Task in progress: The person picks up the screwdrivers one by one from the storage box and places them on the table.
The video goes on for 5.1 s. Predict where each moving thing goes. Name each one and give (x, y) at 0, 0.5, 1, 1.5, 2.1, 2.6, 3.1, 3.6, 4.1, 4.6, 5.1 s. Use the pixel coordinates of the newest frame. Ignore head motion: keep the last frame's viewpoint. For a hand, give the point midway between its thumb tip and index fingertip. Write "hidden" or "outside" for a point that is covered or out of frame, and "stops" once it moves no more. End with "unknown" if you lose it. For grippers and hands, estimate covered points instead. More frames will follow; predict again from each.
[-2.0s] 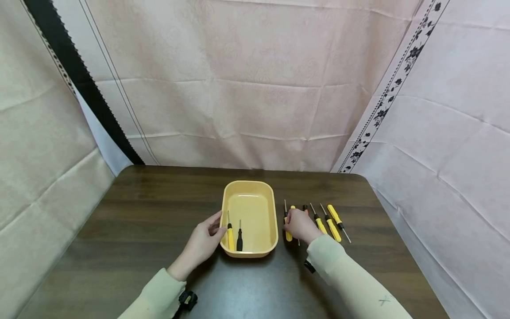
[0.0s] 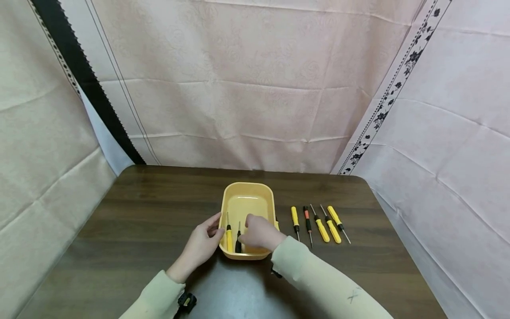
black-handled screwdriver: (238, 239) (236, 236) (239, 233) (251, 219) (290, 202) (342, 217) (349, 224) (348, 225) (348, 227) (347, 225) (349, 229)
right hand: (242, 233) (239, 242) (242, 239) (253, 225) (292, 212) (343, 224) (352, 232) (351, 233) (351, 233) (352, 232) (344, 220)

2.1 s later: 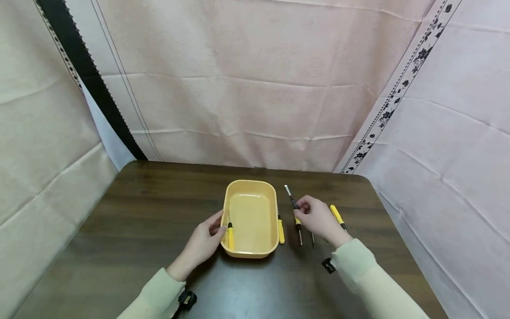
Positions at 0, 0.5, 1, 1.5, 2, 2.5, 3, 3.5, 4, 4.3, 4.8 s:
black-handled screwdriver: (293, 201) (345, 216) (352, 224) (350, 225) (351, 227) (350, 225) (352, 229) stops
right hand: (295, 211) (345, 224) (354, 232) (354, 232) (353, 232) (354, 231) (347, 220) (293, 202) (243, 232) (235, 241) (238, 241)

